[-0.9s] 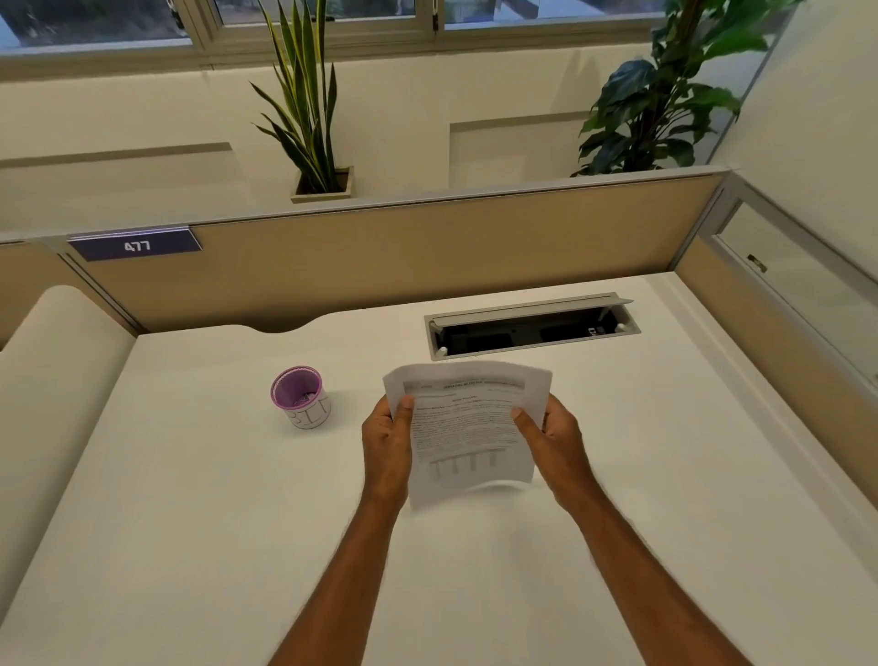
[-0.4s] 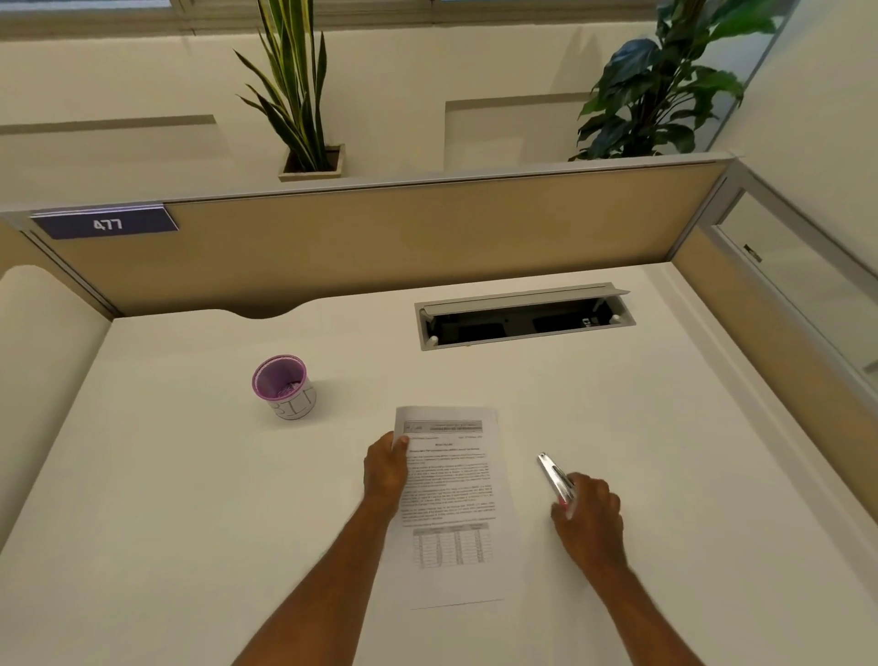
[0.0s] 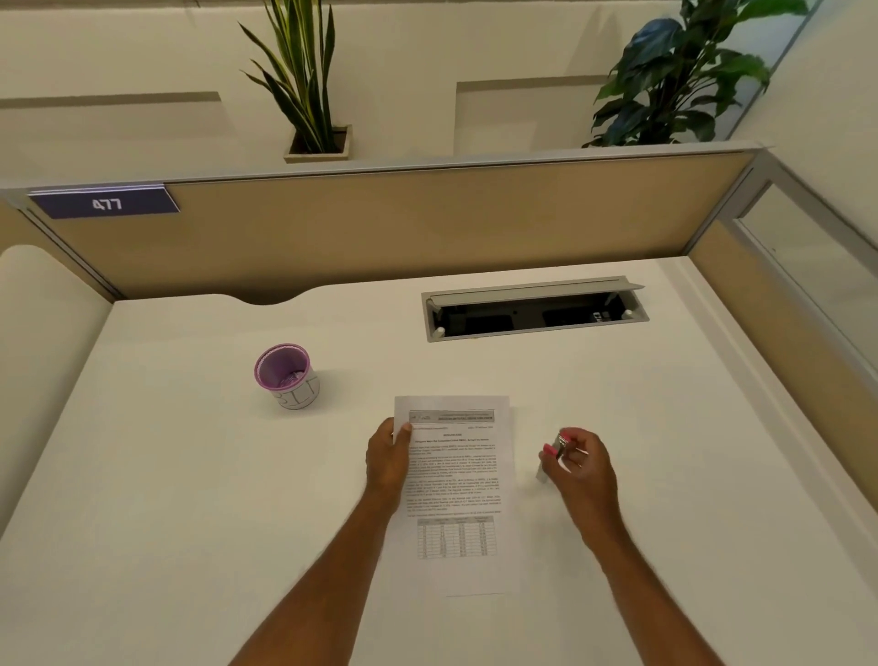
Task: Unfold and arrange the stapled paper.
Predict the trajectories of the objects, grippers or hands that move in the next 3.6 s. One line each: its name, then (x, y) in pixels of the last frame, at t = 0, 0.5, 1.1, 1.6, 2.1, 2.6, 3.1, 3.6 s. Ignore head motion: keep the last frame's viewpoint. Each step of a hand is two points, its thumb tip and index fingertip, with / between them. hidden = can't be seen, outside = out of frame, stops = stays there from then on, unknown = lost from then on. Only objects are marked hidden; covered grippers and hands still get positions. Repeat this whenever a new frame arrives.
printed white paper sheets: (454, 494) (455, 470) (459, 470) (458, 477) (456, 470) (463, 475) (459, 459) (441, 410)
small silver and pink stapler: (554, 456) (473, 384) (452, 396) (454, 400) (518, 385) (568, 488) (579, 501) (579, 501)
left hand: (407, 424)/(415, 429) (415, 404)/(424, 424) (429, 404)/(441, 415) (428, 406)/(436, 424) (411, 418)/(418, 436) (410, 428)/(422, 435) (403, 413)/(415, 416) (394, 375)/(387, 371)
right hand: (540, 452)/(556, 433) (455, 394)/(455, 357) (437, 400)/(434, 380) (438, 397)/(440, 388) (499, 384)/(510, 366) (553, 493)/(572, 483) (509, 453)/(520, 431) (488, 411)/(494, 394)

